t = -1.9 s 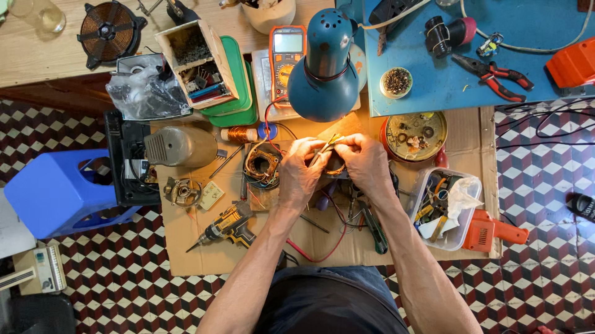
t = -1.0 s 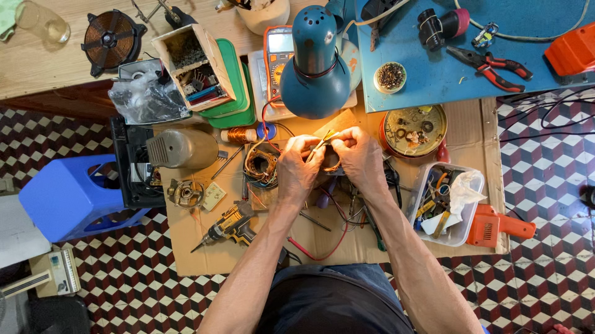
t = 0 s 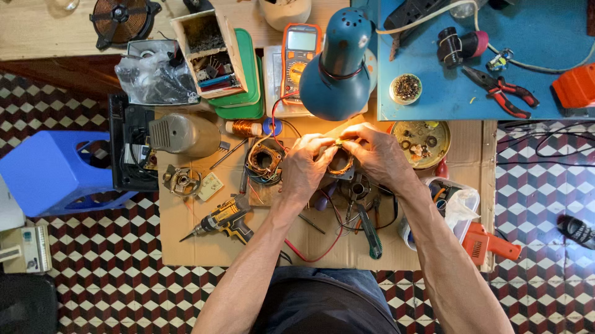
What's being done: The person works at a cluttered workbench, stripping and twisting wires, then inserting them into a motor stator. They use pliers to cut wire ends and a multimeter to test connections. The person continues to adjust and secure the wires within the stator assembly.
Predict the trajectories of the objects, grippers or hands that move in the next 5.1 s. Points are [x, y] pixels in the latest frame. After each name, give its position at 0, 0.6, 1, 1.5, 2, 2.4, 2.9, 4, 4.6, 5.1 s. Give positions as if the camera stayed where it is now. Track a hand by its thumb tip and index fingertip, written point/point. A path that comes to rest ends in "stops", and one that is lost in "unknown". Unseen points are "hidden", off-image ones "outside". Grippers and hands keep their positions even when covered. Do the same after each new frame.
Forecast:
right hand: [346, 144]/[345, 135] [343, 150]/[345, 143] [345, 153]/[345, 142] [344, 151]/[343, 141] [344, 153]/[344, 144] [345, 156]/[345, 147] [346, 156]/[346, 146] [345, 158]/[344, 147] stops

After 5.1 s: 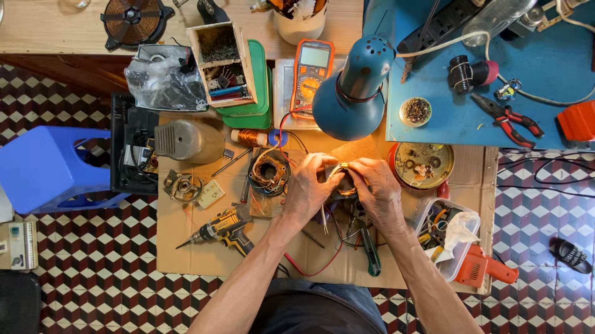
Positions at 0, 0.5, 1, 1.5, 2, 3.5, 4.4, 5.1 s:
left hand: [340, 175]/[332, 161] [345, 181]/[336, 162] [344, 181]/[335, 162] [345, 177]/[337, 160] [344, 176]/[335, 158] [341, 174]/[336, 158] [340, 167]/[337, 153] [341, 166]/[340, 152]

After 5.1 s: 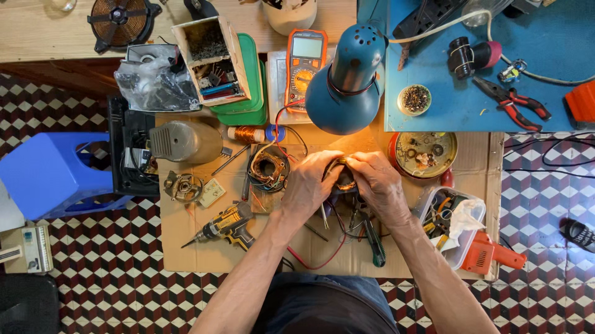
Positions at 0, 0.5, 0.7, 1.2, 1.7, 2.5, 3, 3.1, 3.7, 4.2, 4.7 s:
copper-wound motor stator with lead wires: [344, 176] [347, 174] [349, 176] [347, 164] [345, 160] [346, 155] [348, 157] [348, 158] [350, 157] [351, 158] [355, 151]
left hand: [339, 168]/[338, 154] [342, 166]/[339, 154] [344, 165]/[341, 154] [338, 158]/[330, 146] [334, 158]/[327, 141] [337, 154]/[331, 135] [340, 147]/[334, 139] [342, 148]/[335, 139] [342, 147]/[334, 140] [342, 145]/[336, 139] [340, 135]/[335, 128]
right hand: [353, 171]/[350, 160] [385, 169]/[383, 155] [380, 190]/[385, 174] [363, 167]/[367, 148] [355, 157]/[353, 140] [354, 155]/[350, 145] [359, 155]/[356, 139] [360, 156]/[356, 140] [374, 141]/[369, 128] [341, 192]/[377, 148] [345, 175]/[381, 138]

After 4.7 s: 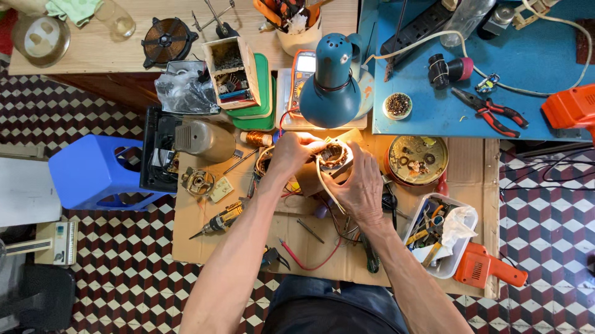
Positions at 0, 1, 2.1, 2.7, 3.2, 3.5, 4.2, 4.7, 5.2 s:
copper-wound motor stator with lead wires: [335, 156] [331, 155] [335, 164] [332, 162] [330, 164] [331, 167] [335, 169] [331, 156] [335, 160]
white zip tie: hidden hidden hidden hidden hidden hidden [295, 19] [389, 44] [352, 173]
left hand: [323, 144]/[321, 141] [321, 144]/[323, 146] [328, 152]/[326, 147] [329, 151]/[327, 146] [327, 157]/[325, 153] [327, 162]/[325, 157] [330, 166]/[328, 158] [327, 150]/[325, 144] [329, 151]/[326, 146]
right hand: [323, 174]/[351, 140] [319, 168]/[344, 134] [327, 181]/[350, 151] [325, 187]/[347, 145] [325, 8]/[326, 4] [299, 28]/[295, 20] [302, 21]/[300, 16] [430, 54]/[430, 51] [359, 197]/[359, 194]

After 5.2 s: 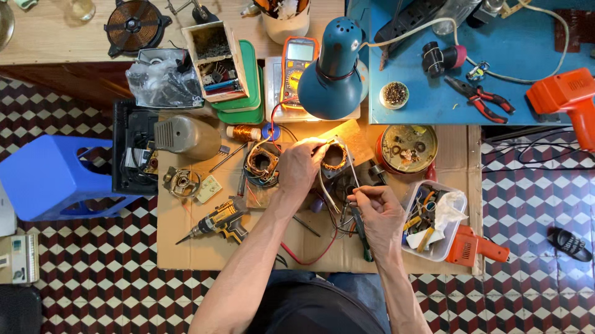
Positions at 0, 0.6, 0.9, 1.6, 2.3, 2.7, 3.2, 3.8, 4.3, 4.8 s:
white zip tie: [352, 169] [344, 169] [343, 167] [337, 148] [340, 162] [339, 162] [340, 162] [338, 163] [328, 140] [329, 138]
left hand: [328, 147]/[324, 142] [330, 148]/[325, 142] [329, 148]/[324, 142] [328, 146]/[324, 141] [328, 144]/[323, 140] [327, 144]/[323, 140] [328, 144]/[323, 139] [327, 146]/[322, 140] [328, 147]/[323, 143] [306, 125]/[312, 136]
right hand: [360, 193]/[360, 190] [352, 195]/[355, 190] [348, 190]/[351, 186] [339, 164]/[341, 162] [345, 184]/[346, 185] [342, 183]/[344, 182] [342, 182]/[344, 181] [342, 186]/[343, 185] [337, 166]/[340, 162] [336, 164]/[339, 161]

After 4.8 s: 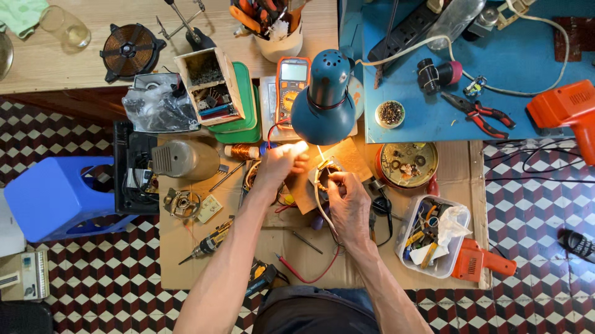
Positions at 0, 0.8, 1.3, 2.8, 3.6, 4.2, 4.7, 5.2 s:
left hand: [297, 142]/[305, 150] [314, 166]/[317, 157] [321, 175]/[324, 164] [320, 170]/[323, 162] [322, 171]/[324, 164] [322, 168]/[321, 163] stops

